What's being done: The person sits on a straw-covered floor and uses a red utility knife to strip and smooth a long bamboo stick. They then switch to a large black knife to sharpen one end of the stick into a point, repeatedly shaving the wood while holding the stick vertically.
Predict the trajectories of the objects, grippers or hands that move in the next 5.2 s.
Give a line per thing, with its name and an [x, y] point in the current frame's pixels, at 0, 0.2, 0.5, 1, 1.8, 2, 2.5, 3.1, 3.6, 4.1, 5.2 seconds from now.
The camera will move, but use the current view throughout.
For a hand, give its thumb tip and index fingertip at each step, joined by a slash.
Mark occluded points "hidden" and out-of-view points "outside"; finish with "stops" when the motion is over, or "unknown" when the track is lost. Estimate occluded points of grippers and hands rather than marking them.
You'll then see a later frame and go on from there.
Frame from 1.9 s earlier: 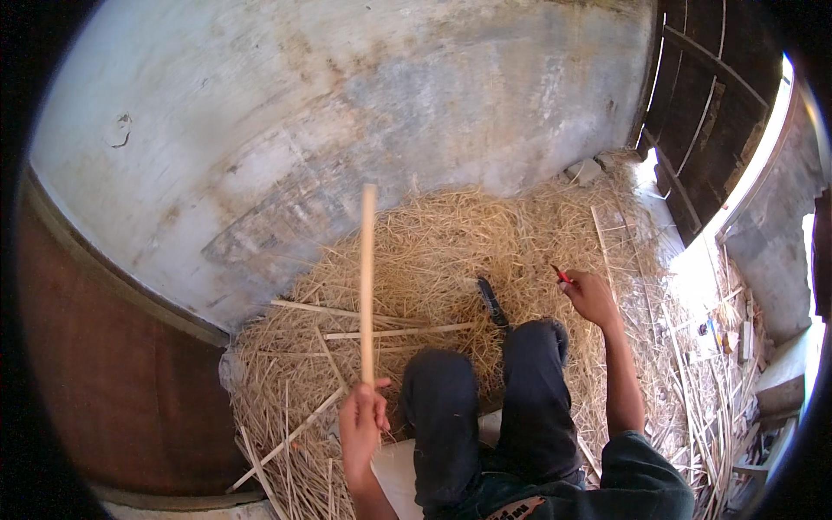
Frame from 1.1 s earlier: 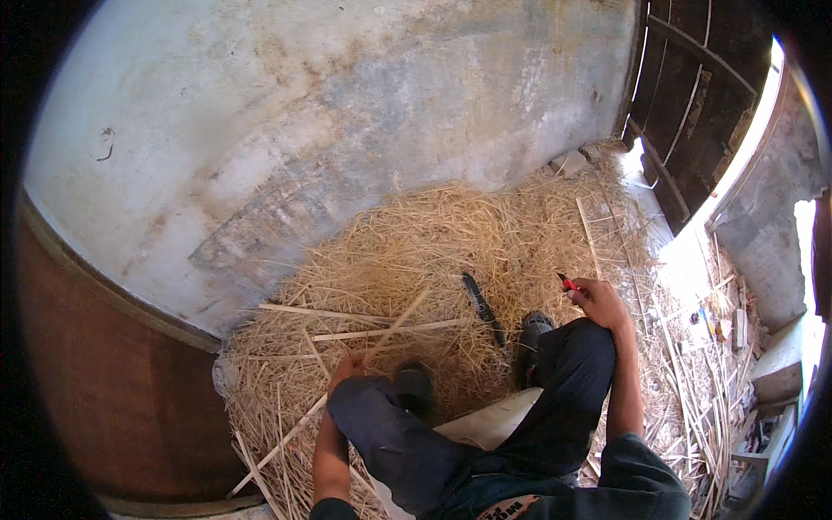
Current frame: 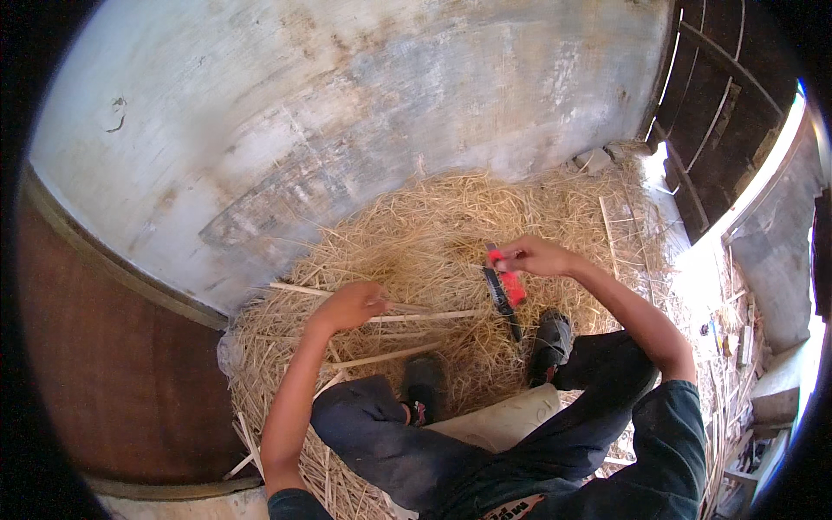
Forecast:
red utility knife: [506, 274] [446, 257] [389, 235] [385, 229] [355, 218] [302, 203] [295, 220] [379, 203] [371, 201] [375, 206] [441, 225]
long bamboo stick: [410, 317] [410, 317] [410, 317] [410, 317] [373, 295] [370, 247] [381, 123] [418, 131] [413, 166] [439, 182] [364, 266]
left hand: [389, 307]/[380, 294] [430, 288]/[414, 281] [391, 258]/[389, 262] [381, 260]/[378, 257] [355, 248]/[353, 247] [320, 224]/[320, 228] [342, 220]/[324, 219] [428, 237]/[400, 219] [401, 227]/[385, 219] [393, 236]/[379, 220] [419, 247]/[413, 232]
right hand: [499, 268]/[497, 268] [453, 242]/[445, 241] [453, 257]/[454, 245] [458, 329]/[460, 307] [450, 308]/[457, 301] [459, 277]/[465, 275] [438, 201]/[434, 199] [443, 168]/[427, 165] [473, 169]/[471, 123] [529, 112]/[515, 110] [537, 202]/[522, 212]

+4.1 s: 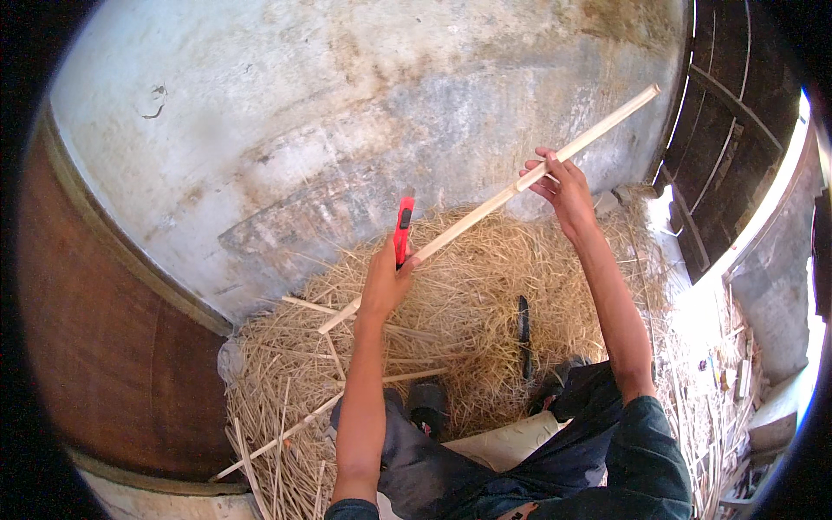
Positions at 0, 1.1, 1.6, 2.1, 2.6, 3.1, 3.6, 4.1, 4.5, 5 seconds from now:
red utility knife: [403, 230] [463, 254] [458, 249] [463, 256] [461, 278] [352, 348] [463, 326] [528, 348] [594, 343] [606, 330]
long bamboo stick: [487, 208] [423, 267] [422, 221] [447, 219] [463, 451] [565, 391] [640, 460] [596, 514] outside [561, 431]
left hand: [417, 260]/[405, 244] [441, 272]/[436, 258] [433, 264]/[434, 253] [441, 273]/[436, 259] [448, 326]/[426, 302] [424, 351]/[407, 356] [502, 349]/[489, 350] [512, 377]/[508, 359] [497, 413]/[490, 384] [468, 461]/[474, 441]
right hand: [550, 155]/[537, 152] [549, 239]/[535, 248] [538, 244]/[525, 256] [552, 258]/[538, 271] [534, 320]/[535, 302] [556, 325]/[538, 328] [494, 383]/[483, 373] [533, 382]/[531, 359] [602, 338]/[589, 335] [613, 326]/[596, 313]

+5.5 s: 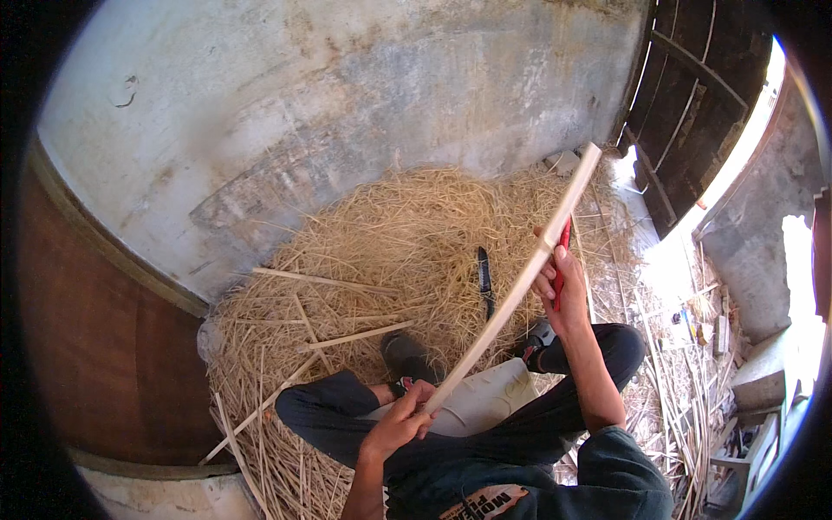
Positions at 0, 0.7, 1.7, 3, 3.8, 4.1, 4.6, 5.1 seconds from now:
red utility knife: [562, 260] [557, 280] [550, 284] [528, 297] [531, 211] [533, 218] [489, 269] [485, 276]
long bamboo stick: [494, 328] [498, 341] [495, 341] [482, 326] [470, 297] [455, 290] [453, 293] [455, 297]
left hand: [430, 416]/[437, 398] [424, 369]/[417, 358] [364, 295]/[345, 292] [468, 334]/[487, 355] [455, 317]/[466, 341] [440, 305]/[445, 334] [443, 308]/[445, 329] [442, 316]/[449, 340]
right hand: [563, 243]/[544, 250] [557, 258]/[536, 266] [549, 272]/[531, 280] [520, 277]/[510, 289] [513, 207]/[495, 208] [531, 209]/[511, 212] [489, 286]/[487, 258] [486, 290]/[486, 261]

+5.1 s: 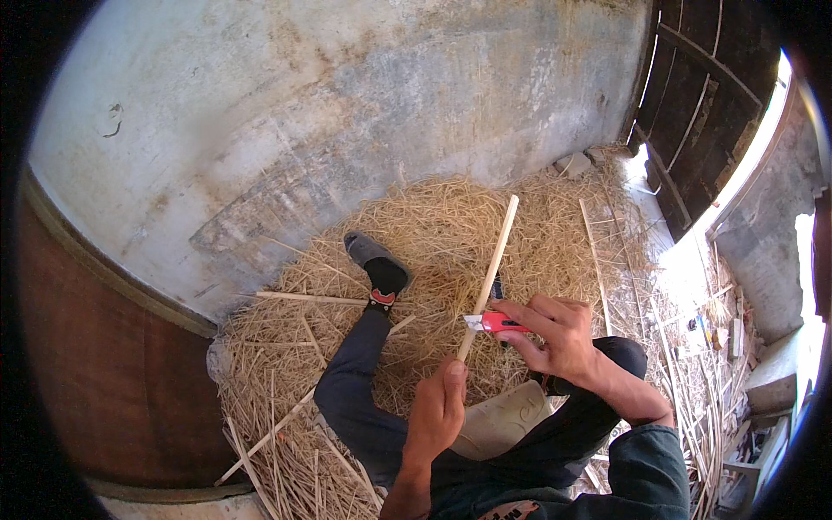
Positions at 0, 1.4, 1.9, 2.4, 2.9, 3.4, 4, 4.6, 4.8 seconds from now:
red utility knife: [501, 322] [508, 333] [515, 316] [575, 249] [495, 347] [541, 261] [502, 334] [493, 344] [495, 343]
long bamboo stick: [468, 341] [476, 352] [472, 361] [445, 370] [469, 365] [468, 372] [454, 355] [464, 357] [463, 357]
left hand: [455, 364]/[462, 384] [460, 370]/[467, 404] [455, 385]/[461, 415] [431, 402]/[437, 430] [456, 391]/[461, 406] [454, 407]/[455, 420] [446, 380]/[447, 397] [464, 379]/[454, 390] [463, 379]/[453, 390]
right hand: [502, 338]/[502, 307] [508, 347]/[507, 323] [511, 329]/[510, 309] [566, 253]/[565, 243] [494, 360]/[497, 335] [541, 269]/[541, 255] [497, 347]/[499, 326] [489, 357]/[493, 336] [492, 355]/[495, 334]

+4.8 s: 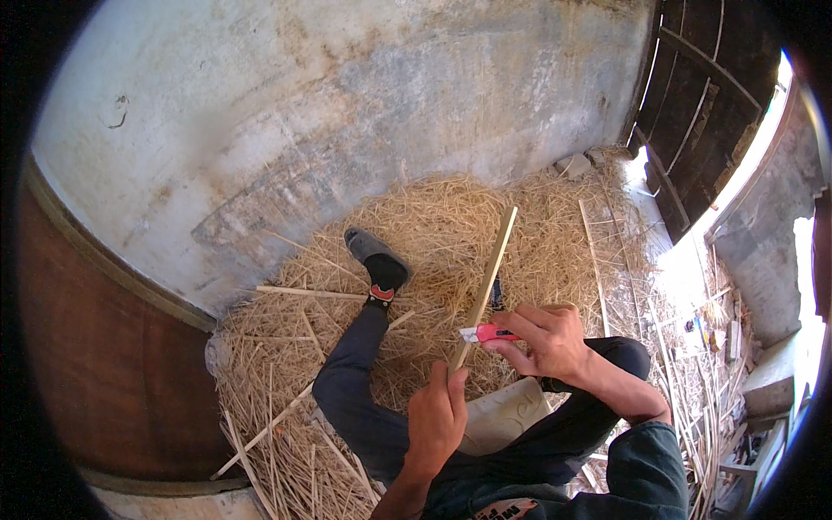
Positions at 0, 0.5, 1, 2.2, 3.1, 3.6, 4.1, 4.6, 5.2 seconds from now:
red utility knife: [494, 334] [540, 282] [498, 337] [494, 333] [532, 255] [542, 255] [544, 253] [534, 287] [493, 320]
long bamboo stick: [463, 348] [461, 355] [458, 347] [465, 353] [458, 363] [477, 360] [475, 360] [463, 347] [466, 340]
left hand: [462, 370]/[452, 381] [459, 382]/[451, 390] [465, 371]/[450, 379] [460, 377]/[455, 389] [442, 382]/[450, 411] [469, 369]/[489, 375] [467, 369]/[486, 378] [459, 362]/[471, 365] [467, 357]/[464, 363]
right hand: [491, 345]/[495, 325] [536, 287]/[539, 274] [491, 349]/[495, 329] [490, 346]/[493, 326] [512, 258]/[503, 249] [514, 269]/[510, 264] [524, 265]/[516, 252] [520, 300]/[527, 276] [495, 325]/[498, 304]

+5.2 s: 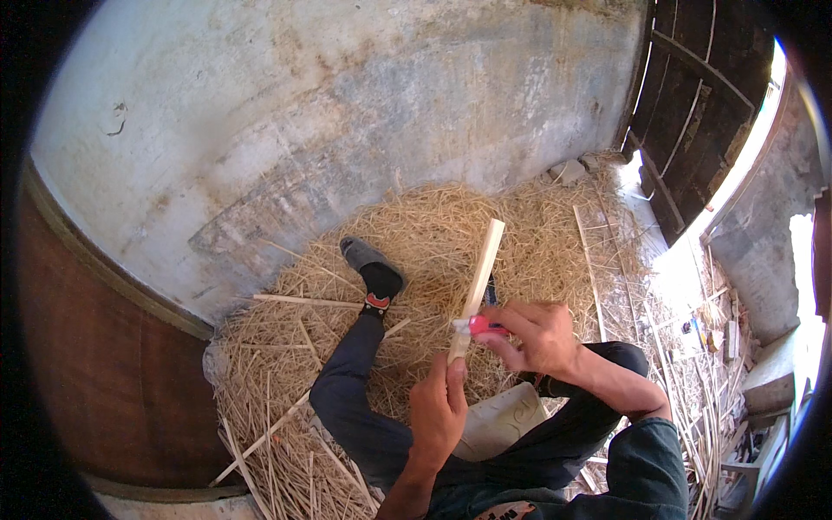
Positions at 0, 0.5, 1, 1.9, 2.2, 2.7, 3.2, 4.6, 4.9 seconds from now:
red utility knife: [485, 326] [585, 202] [534, 275] [490, 324] [490, 328] [576, 219] [489, 324] [519, 281] [484, 328]
long bamboo stick: [459, 346] [458, 379] [473, 357] [457, 346] [458, 345] [480, 375] [451, 348] [445, 356] [458, 352]
left hand: [459, 363]/[457, 368] [454, 397]/[456, 401] [471, 371]/[473, 368] [455, 362]/[456, 378] [462, 360]/[456, 367] [475, 391]/[464, 398] [458, 365]/[448, 372] [434, 364]/[441, 401] [451, 372]/[455, 390]
right hand: [487, 331]/[489, 310] [574, 210]/[576, 207] [501, 289]/[501, 269] [485, 338]/[484, 314] [486, 343]/[484, 317] [564, 221]/[567, 212] [482, 340]/[483, 318] [510, 293]/[510, 276] [482, 339]/[482, 320]

